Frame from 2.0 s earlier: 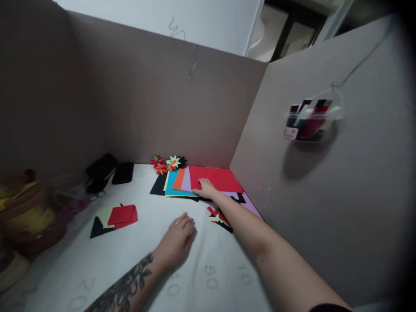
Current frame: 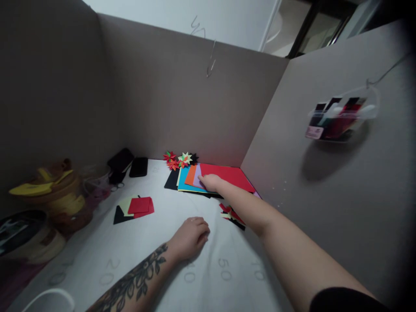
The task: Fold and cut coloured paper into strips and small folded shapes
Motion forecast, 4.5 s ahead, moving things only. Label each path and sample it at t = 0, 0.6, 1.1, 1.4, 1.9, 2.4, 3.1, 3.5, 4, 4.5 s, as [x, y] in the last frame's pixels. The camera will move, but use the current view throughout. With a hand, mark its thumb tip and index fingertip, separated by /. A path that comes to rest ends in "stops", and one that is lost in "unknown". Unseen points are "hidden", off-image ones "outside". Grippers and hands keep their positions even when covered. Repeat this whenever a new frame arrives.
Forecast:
large red paper sheet: [226, 177] [214, 169] [166, 239] [170, 237] [171, 231] [181, 211] [180, 205] [179, 203] [179, 203] [180, 209]
left hand: [206, 239]/[210, 238] [187, 204]/[190, 201] [161, 204]/[163, 200] [162, 210]/[163, 199] [153, 198]/[149, 182] [175, 239]/[182, 217] [159, 231]/[157, 239] [158, 220]/[151, 233] [159, 221]/[153, 230] [158, 231]/[150, 242]
right hand: [206, 185]/[200, 180] [217, 178]/[212, 175] [205, 263]/[187, 262] [212, 256]/[201, 263] [221, 250]/[217, 253] [213, 231]/[201, 228] [207, 219]/[207, 223] [204, 209]/[209, 218] [204, 209]/[209, 217] [208, 216]/[211, 224]

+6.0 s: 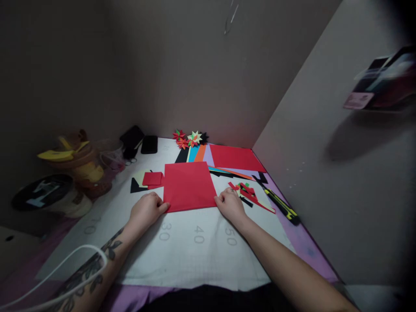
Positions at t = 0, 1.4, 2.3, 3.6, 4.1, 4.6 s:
small red paper square: [152, 178] [152, 178] [152, 178] [133, 166] [145, 175] [147, 176]
small red paper square: [157, 185] hidden hidden [153, 170] [165, 176] [185, 201]
left hand: [168, 202]/[161, 211] [168, 202]/[176, 200] [151, 190]/[146, 191] [132, 168]/[129, 167] [156, 177]/[159, 176] [169, 213]/[174, 212]
right hand: [217, 196]/[221, 205] [196, 228]/[200, 202] [212, 217]/[214, 200] [158, 167]/[162, 171] [171, 173]/[175, 174] [190, 200]/[187, 194]

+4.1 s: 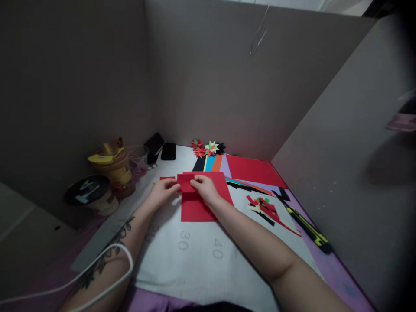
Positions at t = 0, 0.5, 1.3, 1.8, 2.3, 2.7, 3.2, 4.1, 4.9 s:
small red paper square: [187, 183] [202, 210] [197, 210] [196, 210] [195, 210] [193, 211] [194, 215] hidden hidden
left hand: [178, 183]/[179, 182] [189, 220]/[193, 220] [194, 237]/[197, 224] [194, 236]/[195, 223] [193, 235]/[195, 224] [194, 234]/[196, 225] [192, 226]/[191, 208] [198, 224]/[197, 222] [193, 213]/[190, 204]
right hand: [193, 181]/[196, 182] [208, 209]/[205, 202] [204, 208]/[201, 203] [204, 210]/[201, 203] [203, 207]/[201, 198] [196, 216]/[194, 202] [205, 219]/[199, 206] [200, 223]/[199, 221] [219, 209]/[222, 205]

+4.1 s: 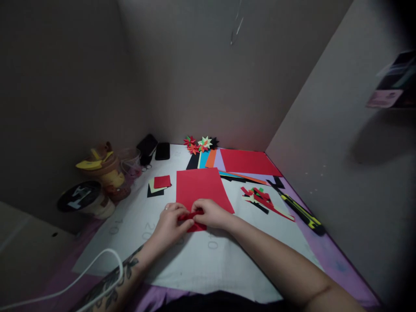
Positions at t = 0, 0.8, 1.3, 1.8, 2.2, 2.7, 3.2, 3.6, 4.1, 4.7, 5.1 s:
large red paper sheet: [201, 192] [201, 194] [201, 194] [202, 196] [203, 192] [200, 184] stops
left hand: [191, 219]/[191, 218] [187, 209]/[184, 201] [190, 206]/[189, 198] [185, 212]/[187, 205] [185, 205]/[185, 200] [183, 193]/[184, 188] [182, 192]/[179, 188] [181, 193]/[178, 187] stops
right hand: [194, 218]/[193, 216] [213, 203]/[216, 199] [216, 203]/[217, 204] [219, 195]/[220, 194] [217, 176]/[218, 172] [210, 187]/[211, 188] [213, 187]/[213, 190] stops

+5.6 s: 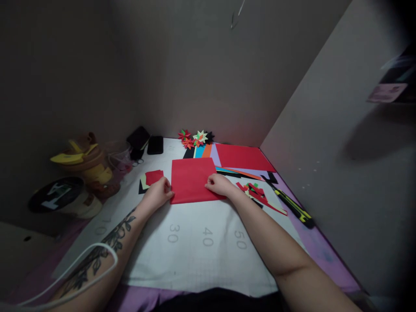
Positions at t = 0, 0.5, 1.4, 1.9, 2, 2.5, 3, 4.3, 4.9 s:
left hand: [172, 193]/[171, 188] [178, 197]/[184, 198] [192, 207]/[185, 198] [191, 207]/[184, 195] [192, 208]/[184, 194] [185, 208]/[186, 199] [185, 210]/[186, 197] [185, 183]/[181, 182] [176, 218]/[179, 200]
right hand: [207, 185]/[210, 187] [207, 185]/[210, 187] [207, 185]/[210, 187] [207, 184]/[209, 187] [209, 180]/[210, 182] [178, 216]/[179, 192] [176, 214]/[179, 190] [155, 242]/[156, 212] [174, 228]/[179, 200]

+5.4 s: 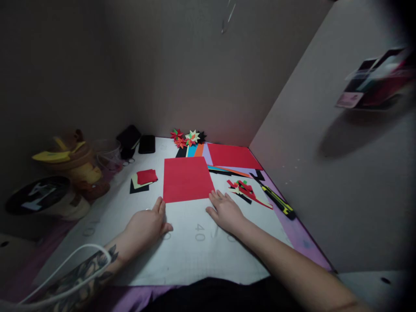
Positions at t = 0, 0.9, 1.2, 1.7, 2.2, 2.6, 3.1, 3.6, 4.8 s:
large red paper sheet: [187, 179] [187, 179] [187, 179] [187, 178] [187, 177] [187, 180] [187, 182] [187, 179] [192, 188]
left hand: [168, 225]/[164, 205] [174, 209]/[170, 190] [174, 208]/[164, 188] [181, 203]/[177, 186] [186, 203]/[184, 186] [173, 201]/[183, 190] [174, 204]/[183, 195] [165, 193]/[170, 189] [168, 198]/[163, 185]
right hand: [208, 209]/[209, 195] [203, 193]/[204, 180] [211, 191]/[212, 179] [204, 194]/[204, 181] [200, 214]/[196, 200] [210, 202]/[199, 193] [211, 199]/[202, 194] [210, 194]/[205, 194] [219, 194]/[217, 189]

